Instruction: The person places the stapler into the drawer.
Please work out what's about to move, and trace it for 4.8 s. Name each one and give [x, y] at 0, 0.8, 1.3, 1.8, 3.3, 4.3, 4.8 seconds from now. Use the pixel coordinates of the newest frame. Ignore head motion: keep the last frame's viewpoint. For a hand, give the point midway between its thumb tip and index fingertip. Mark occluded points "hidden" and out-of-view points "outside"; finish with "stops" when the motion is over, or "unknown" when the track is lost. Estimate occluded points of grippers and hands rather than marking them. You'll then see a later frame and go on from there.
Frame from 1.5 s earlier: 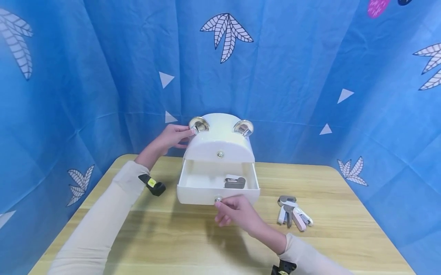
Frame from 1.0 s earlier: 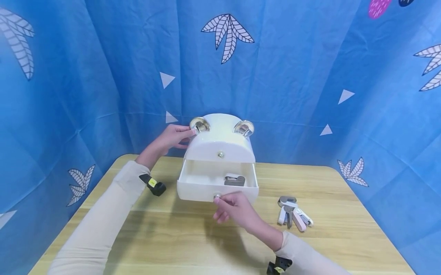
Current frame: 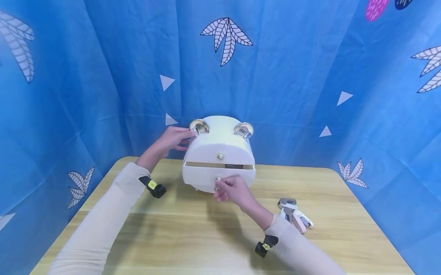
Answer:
right hand: [212, 187] [213, 179] [223, 180] [262, 188] [283, 203] [215, 192] [213, 192]

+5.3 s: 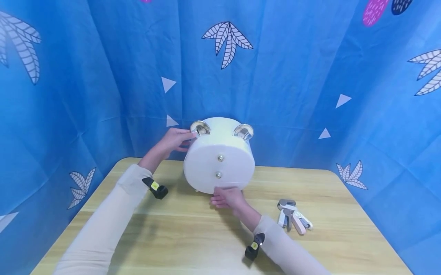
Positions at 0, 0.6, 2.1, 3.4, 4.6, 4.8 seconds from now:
white curved bottom drawer with gold knob: [217, 189] [217, 195] [216, 208] stops
gray and white mini stapler: [287, 204] [287, 204] [287, 204] [285, 203] [244, 190] [242, 193]
right hand: [211, 192] [210, 208] [266, 191] [285, 205] [246, 196] [245, 198]

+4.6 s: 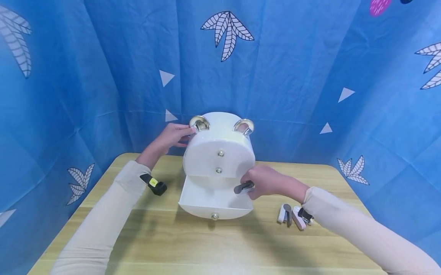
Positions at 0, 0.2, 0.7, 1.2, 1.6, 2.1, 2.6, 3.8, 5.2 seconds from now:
gray and white mini stapler: [244, 187] [242, 191] [239, 195] [210, 197] stops
gray and white mini stapler: [285, 215] [285, 215] [285, 215] [285, 215] [285, 215] [285, 215] [285, 215] [281, 213] [243, 195]
right hand: [246, 192] [244, 194] [242, 196] [238, 197] [239, 194] [264, 192] [281, 207] [278, 217] [241, 198]

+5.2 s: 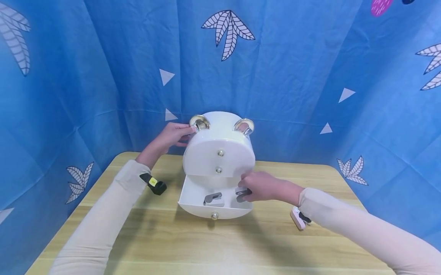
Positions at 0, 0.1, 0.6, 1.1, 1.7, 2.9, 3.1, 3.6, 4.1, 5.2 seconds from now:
gray and white mini stapler: [243, 195] [243, 195] [241, 197] [223, 200] stops
pink and white mini stapler: [298, 218] [298, 218] [298, 218] [298, 218] [298, 218] [299, 218] [299, 217] [289, 199] [257, 181] [235, 191]
right hand: [241, 198] [240, 199] [239, 200] [236, 196] [248, 191] [295, 218] [295, 217] [284, 199] [253, 183] [236, 189]

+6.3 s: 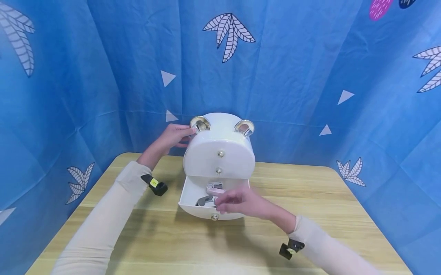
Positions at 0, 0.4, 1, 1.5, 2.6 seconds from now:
white curved bottom drawer with gold knob: [216, 205] [216, 205] [216, 203] [216, 193] [217, 183]
right hand: [215, 210] [211, 227] [208, 221] [208, 207] [211, 190]

